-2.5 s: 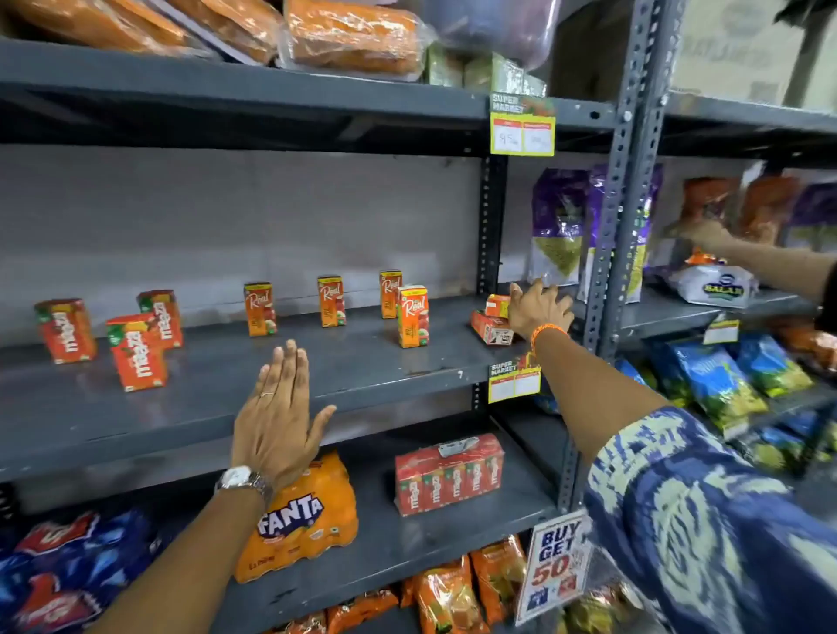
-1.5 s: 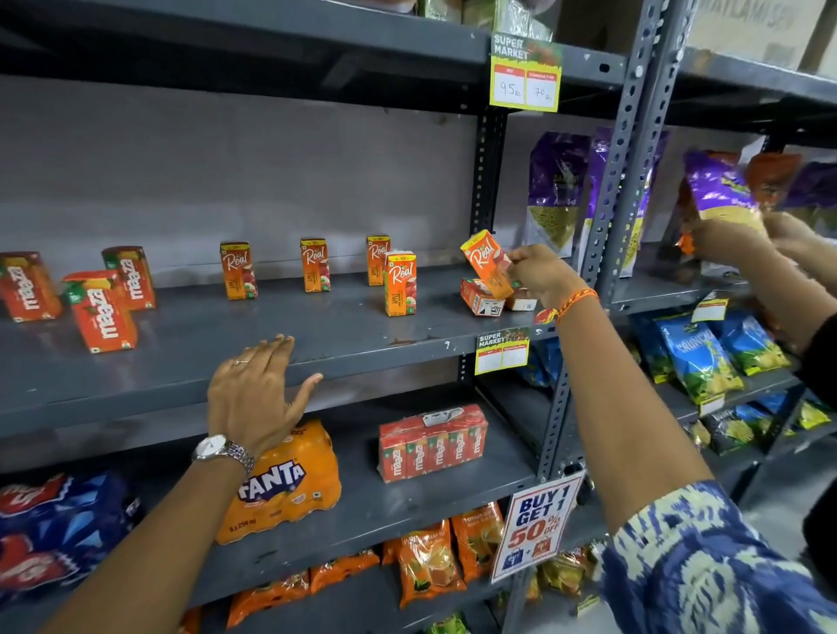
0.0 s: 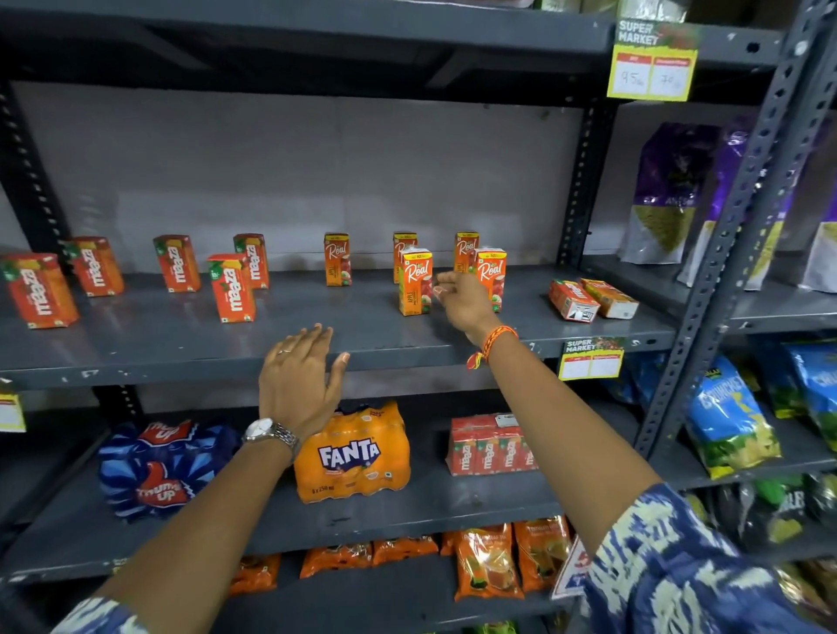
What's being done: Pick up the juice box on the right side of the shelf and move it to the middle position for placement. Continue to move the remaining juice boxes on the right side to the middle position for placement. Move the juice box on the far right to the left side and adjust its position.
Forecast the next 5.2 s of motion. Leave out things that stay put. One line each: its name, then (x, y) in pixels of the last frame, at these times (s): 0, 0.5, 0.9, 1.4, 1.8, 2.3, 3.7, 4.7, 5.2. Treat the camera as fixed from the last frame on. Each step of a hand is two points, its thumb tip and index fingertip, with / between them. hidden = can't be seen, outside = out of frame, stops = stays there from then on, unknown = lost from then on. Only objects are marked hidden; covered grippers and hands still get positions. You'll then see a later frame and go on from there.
orange Real juice box: (609, 298) (609, 298) (602, 291) (610, 280) (608, 246) (461, 226) (330, 283) stops
red Maaza juice box: (573, 301) (573, 301) (573, 301) (573, 301) (573, 301) (573, 301) (573, 301) (556, 296) (568, 269)
left hand: (341, 355)/(323, 335) (384, 356)/(375, 334) (379, 358)/(373, 332) (377, 359)/(373, 333) (379, 362)/(376, 335) (301, 355)/(292, 338) (303, 351)/(290, 342) (378, 366)/(365, 339) (381, 365)/(366, 338)
right hand: (438, 290)/(438, 280) (610, 256)/(612, 282) (594, 291)/(610, 299) (614, 282)/(626, 282) (604, 264)/(604, 258) (460, 251)/(465, 231) (411, 260)/(399, 238) (561, 292)/(568, 303) (576, 293)/(560, 290)

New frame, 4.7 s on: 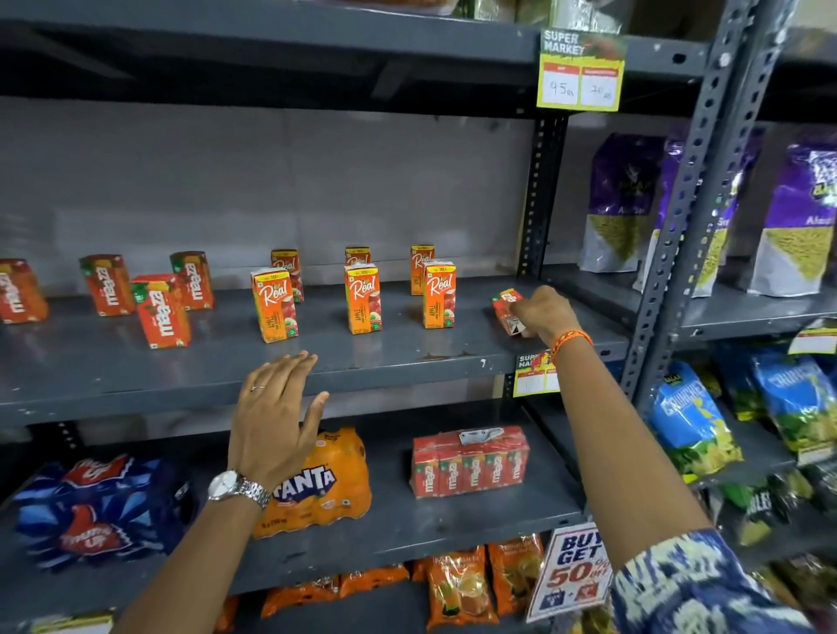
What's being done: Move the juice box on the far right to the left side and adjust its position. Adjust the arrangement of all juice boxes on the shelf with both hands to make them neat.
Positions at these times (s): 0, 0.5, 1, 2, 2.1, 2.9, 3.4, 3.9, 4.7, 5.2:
red Maaza juice box: (510, 311) (520, 283) (455, 262) (60, 318) (59, 319) (70, 317) (80, 314) (79, 314) (54, 315) (54, 315)
left hand: (321, 392)/(309, 363) (323, 391)/(310, 361) (257, 401)/(245, 364) outside outside (49, 342)/(52, 330) (58, 339)/(63, 324) (51, 342)/(58, 324) (272, 330)/(260, 321) (270, 326)/(273, 315)
right hand: (516, 307)/(522, 318) (528, 308)/(513, 305) (446, 288)/(446, 272) (61, 337)/(81, 321) (62, 337)/(83, 322) (146, 334)/(193, 297) (152, 329)/(183, 303) (151, 331)/(188, 306) (363, 320)/(376, 291) (365, 315)/(375, 297)

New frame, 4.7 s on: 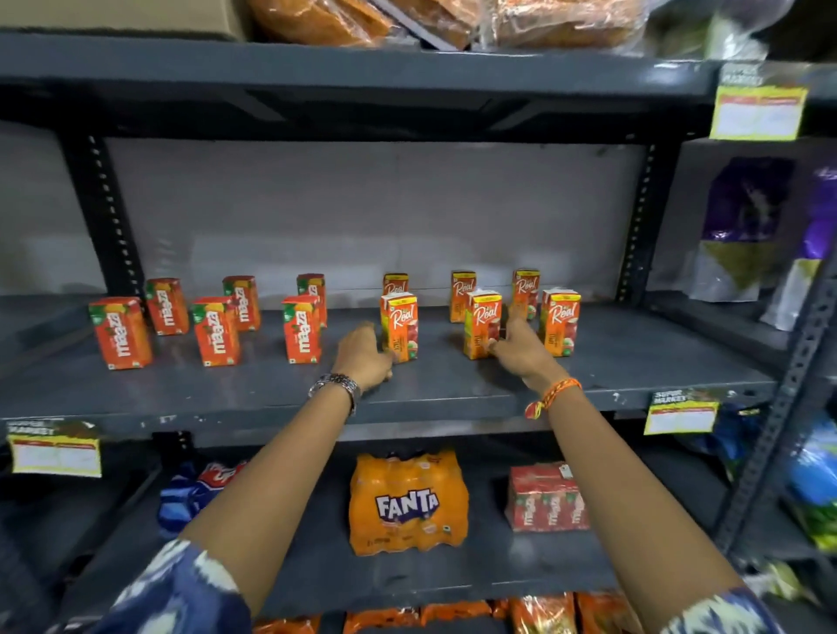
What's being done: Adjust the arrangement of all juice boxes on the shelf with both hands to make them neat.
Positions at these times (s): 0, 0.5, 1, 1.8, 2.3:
left hand: (399, 353)/(385, 343) (393, 348)/(394, 337) (392, 347)/(391, 334) (420, 393)/(400, 370) (422, 407)/(402, 382)
right hand: (484, 347)/(493, 318) (483, 341)/(490, 323) (479, 341)/(489, 319) (557, 329)/(561, 314) (559, 336)/(564, 317)

